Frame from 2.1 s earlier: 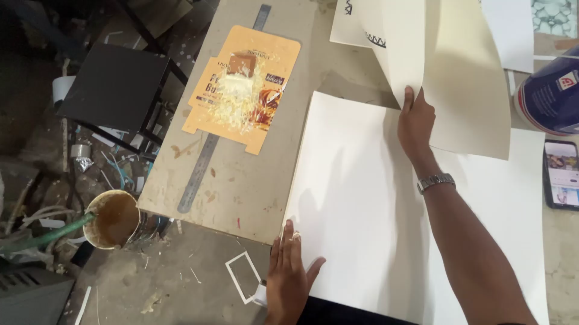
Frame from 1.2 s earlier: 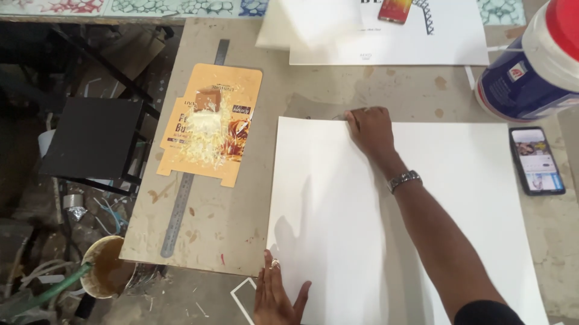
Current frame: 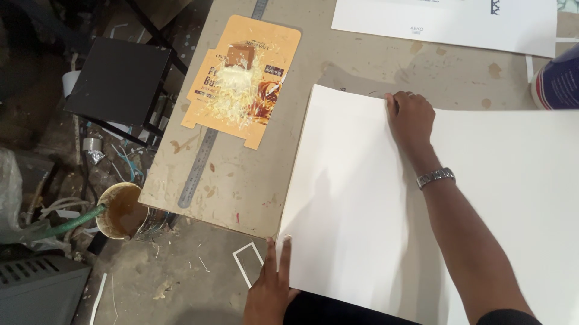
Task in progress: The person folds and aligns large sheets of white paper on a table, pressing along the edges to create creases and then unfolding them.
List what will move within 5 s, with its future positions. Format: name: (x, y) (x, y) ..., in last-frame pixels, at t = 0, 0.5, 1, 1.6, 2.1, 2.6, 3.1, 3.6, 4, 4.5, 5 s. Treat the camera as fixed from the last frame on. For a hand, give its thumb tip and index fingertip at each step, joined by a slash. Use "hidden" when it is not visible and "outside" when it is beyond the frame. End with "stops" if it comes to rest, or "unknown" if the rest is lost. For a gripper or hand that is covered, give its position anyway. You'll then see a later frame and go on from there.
large white printed paper sheet: (439, 212) (429, 211) (425, 196) (424, 198) (430, 203) (422, 208) (425, 206) (415, 209) (417, 208) (418, 213) (414, 214)
left hand: (299, 295)/(291, 234) (283, 241)/(248, 192) (263, 94)/(244, 80) (267, 101)/(249, 94) (275, 140)/(255, 136) (229, 171)/(268, 159) (283, 192)/(282, 175) (316, 199)/(294, 178) (314, 197)/(288, 176) (310, 196)/(286, 176) (298, 201)/(279, 176)
right hand: (388, 97)/(396, 104) (387, 98)/(396, 103) (389, 95)/(396, 104) (391, 94)/(398, 104) (387, 93)/(392, 100) (385, 97)/(393, 104) (383, 100)/(391, 107) (376, 98)/(382, 105) (371, 104)/(374, 105) (371, 111)/(375, 105) (368, 113)/(371, 108)

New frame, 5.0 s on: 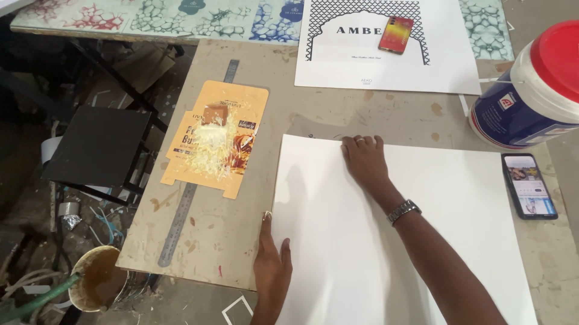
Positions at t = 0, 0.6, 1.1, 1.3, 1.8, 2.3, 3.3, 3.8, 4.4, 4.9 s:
large white printed paper sheet: (398, 244) (400, 242) (407, 237) (409, 233) (409, 232) (406, 235) (400, 227) (383, 223) (387, 221) (397, 231)
left hand: (286, 241)/(265, 217) (273, 228)/(266, 203) (293, 153)/(288, 138) (294, 151)/(290, 138) (297, 151)/(295, 140) (290, 147)/(295, 137) (280, 216)/(288, 209) (271, 299)/(278, 290) (261, 235)/(273, 207) (286, 152)/(298, 137)
right hand: (344, 148)/(347, 143) (330, 157)/(342, 141) (334, 155)/(346, 140) (335, 155)/(346, 141) (337, 155)/(350, 141) (338, 156)/(350, 143) (344, 156)/(355, 144) unknown

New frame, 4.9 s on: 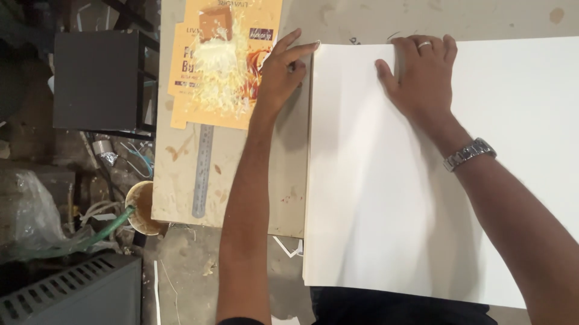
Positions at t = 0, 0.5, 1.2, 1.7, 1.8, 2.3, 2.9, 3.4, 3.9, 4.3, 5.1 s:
large white printed paper sheet: (461, 167) (466, 169) (457, 162) (441, 167) (432, 175) (437, 172) (441, 176) (453, 188) (465, 189) stops
left hand: (302, 70)/(316, 45) (298, 75)/(315, 50) (308, 159)/(316, 149) (308, 257)/(308, 237) (299, 276)/(304, 269) (297, 277)/(304, 271) (342, 222)/(300, 180) (376, 235)/(350, 184) (377, 222)/(361, 183) (376, 220)/(364, 186) (376, 223)/(366, 190)
right hand: (382, 68)/(396, 45) (379, 66)/(395, 46) (388, 66)/(402, 45) (402, 68)/(413, 69) unknown

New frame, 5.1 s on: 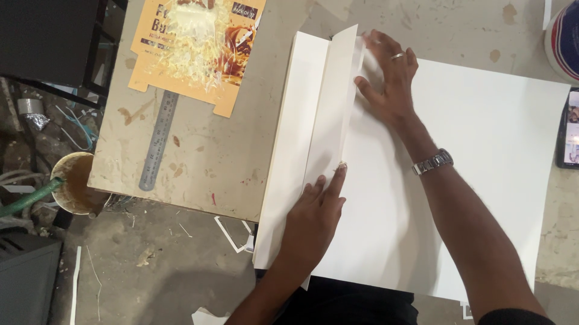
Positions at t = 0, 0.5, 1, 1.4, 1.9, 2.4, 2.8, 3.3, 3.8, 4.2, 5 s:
large white printed paper sheet: (428, 176) (421, 178) (427, 176) (422, 176) (429, 185) (434, 176) (441, 172) (421, 160) (416, 152) (423, 137) (476, 188)
left hand: (344, 202)/(341, 168) (326, 198)/(310, 162) (311, 212)/(281, 177) (323, 229)/(286, 182) (324, 226)/(285, 174) (259, 215)/(250, 166) (261, 252)/(236, 200) (237, 252)/(232, 197) (264, 250)/(273, 233) (265, 292)/(251, 260) (296, 220)/(221, 184)
right hand: (354, 80)/(368, 40) (367, 100)/(348, 78) (375, 93)/(355, 77) (371, 90)/(356, 73) (371, 81)/(363, 45) (370, 63)/(375, 42) (351, 59)/(384, 25) (378, 52)/(390, 29) (383, 49)/(406, 13) (402, 33)/(419, 7) (441, 58)/(478, 17)

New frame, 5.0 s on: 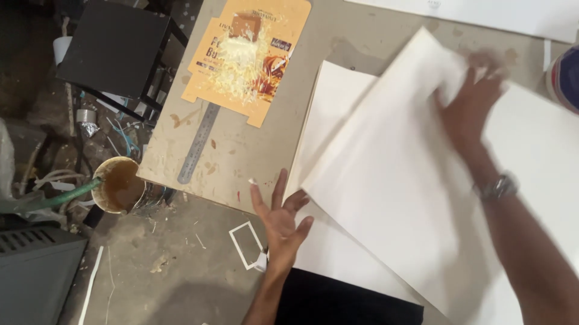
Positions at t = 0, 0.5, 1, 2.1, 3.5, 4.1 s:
large white printed paper sheet: (470, 199) (491, 200) (480, 210) (399, 12) (465, 1) hidden
left hand: (310, 219)/(250, 182) (333, 216)/(283, 173) (283, 95)/(286, 72) (317, 159)/(290, 135) (332, 157)/(300, 129) (334, 158)/(304, 130)
right hand: (437, 99)/(462, 68) (379, 262)/(401, 216) (408, 250)/(415, 217) (415, 88)/(417, 103) (454, 56)/(458, 60) (407, 35)/(406, 23)

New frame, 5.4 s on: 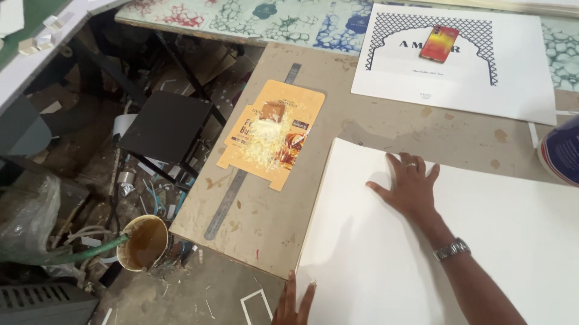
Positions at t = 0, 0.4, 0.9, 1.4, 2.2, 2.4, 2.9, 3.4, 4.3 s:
orange flat carton with glue: (273, 134) (273, 134) (273, 134) (273, 134) (275, 152) (275, 149) (275, 149) (274, 152) (275, 143)
left hand: (303, 299)/(308, 275) (296, 298)/(311, 277) (287, 297)/(297, 271) (287, 207)/(268, 181) (292, 159)/(279, 146) (292, 159)/(281, 145) (290, 160)/(279, 152) (291, 162)/(278, 162) (265, 187)/(284, 175)
right hand: (368, 185)/(390, 155) (365, 184)/(387, 153) (367, 185)/(389, 154) (371, 180)/(390, 153) (374, 177)/(391, 152) (373, 176)/(391, 151) (374, 174)/(392, 149) stops

